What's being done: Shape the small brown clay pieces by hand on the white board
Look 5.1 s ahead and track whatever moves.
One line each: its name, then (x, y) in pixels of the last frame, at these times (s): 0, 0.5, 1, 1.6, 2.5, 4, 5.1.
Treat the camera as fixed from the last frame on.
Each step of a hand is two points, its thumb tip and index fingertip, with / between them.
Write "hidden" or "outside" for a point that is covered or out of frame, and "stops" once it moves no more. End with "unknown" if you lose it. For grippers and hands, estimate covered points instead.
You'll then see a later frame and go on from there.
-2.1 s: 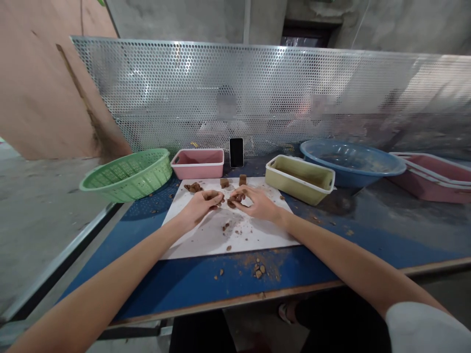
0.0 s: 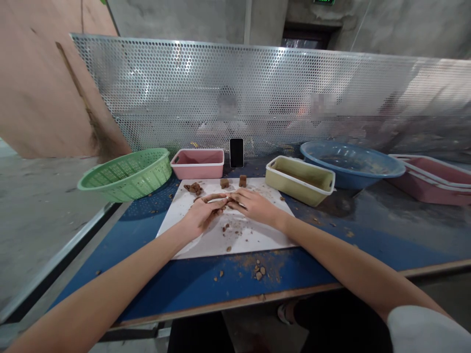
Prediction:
right hand: (229, 207)/(224, 202) (231, 207)/(222, 202) (230, 205)/(224, 191) (229, 205)/(223, 199) (230, 205)/(223, 200) (229, 205)/(225, 197) (233, 195)/(228, 193)

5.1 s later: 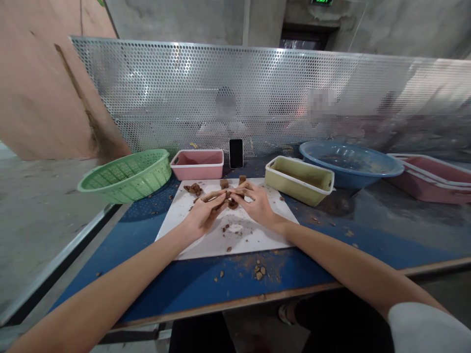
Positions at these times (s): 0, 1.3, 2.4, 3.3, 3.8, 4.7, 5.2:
left hand: (227, 195)/(225, 192) (230, 196)/(227, 193) (230, 194)/(230, 199) (230, 194)/(230, 197) (230, 194)/(231, 195) (230, 195)/(230, 195) (217, 190)/(228, 192)

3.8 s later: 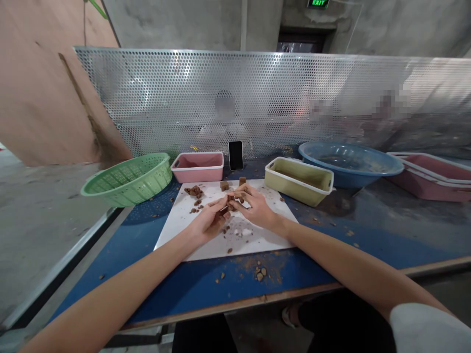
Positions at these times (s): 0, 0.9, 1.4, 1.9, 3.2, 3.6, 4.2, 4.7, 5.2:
left hand: (230, 196)/(231, 197) (230, 197)/(230, 197) (217, 192)/(228, 194) (219, 196)/(226, 195) (230, 198)/(231, 200) stops
right hand: (231, 203)/(226, 195) (229, 205)/(225, 192) (236, 195)/(233, 198) (235, 196)/(231, 197) (230, 201)/(228, 194) (231, 200)/(229, 196) (231, 200)/(232, 205) stops

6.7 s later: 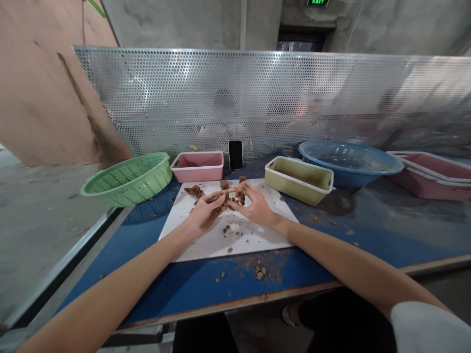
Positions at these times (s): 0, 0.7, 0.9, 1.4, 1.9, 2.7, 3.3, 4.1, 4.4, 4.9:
right hand: (230, 201)/(228, 193) (229, 203)/(228, 196) (230, 203)/(228, 197) (233, 201)/(231, 199) (231, 201)/(233, 205) (229, 204)/(227, 197) (228, 203)/(228, 199) (228, 201)/(234, 200) (228, 204)/(233, 204) (232, 203)/(229, 197)

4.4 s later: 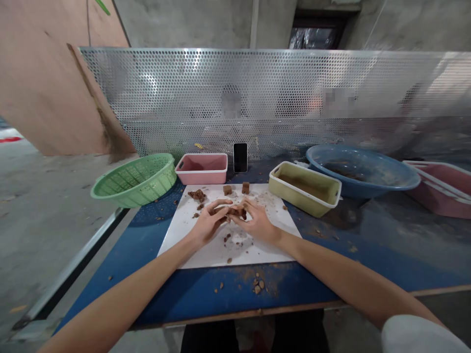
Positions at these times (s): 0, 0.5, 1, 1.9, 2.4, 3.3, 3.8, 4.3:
left hand: (231, 208)/(231, 203) (228, 204)/(229, 201) (217, 200)/(219, 200) (218, 206)/(222, 206) (218, 207)/(222, 207) (218, 209)/(222, 208) (221, 204)/(231, 203) (223, 209)/(236, 209)
right hand: (230, 216)/(236, 215) (234, 214)/(231, 207) (235, 216)/(236, 212) (236, 215)/(236, 213) (236, 216)/(236, 214) (238, 214)/(234, 210) (288, 180)/(302, 191) (293, 176)/(301, 185)

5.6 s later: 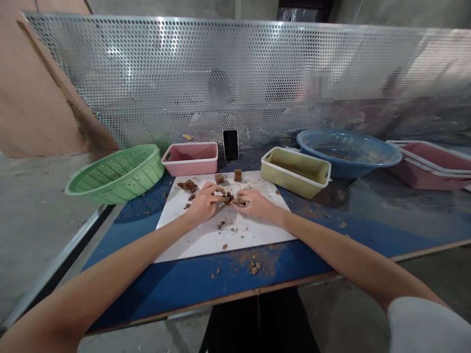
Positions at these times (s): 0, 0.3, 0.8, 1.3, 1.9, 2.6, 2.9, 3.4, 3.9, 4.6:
left hand: (213, 200)/(230, 202) (212, 199)/(228, 203) (211, 199)/(228, 203) (211, 200)/(228, 203) (210, 200)/(228, 203) (207, 194)/(222, 189) (207, 193)/(220, 187) (212, 195)/(227, 191) stops
right hand: (232, 204)/(230, 208) (231, 203)/(231, 208) (230, 205)/(229, 210) (230, 206)/(229, 210) (232, 204)/(233, 209) (224, 204)/(229, 187) (224, 199)/(225, 183) (233, 193)/(232, 194) (231, 199)/(236, 207) (230, 198)/(234, 205)

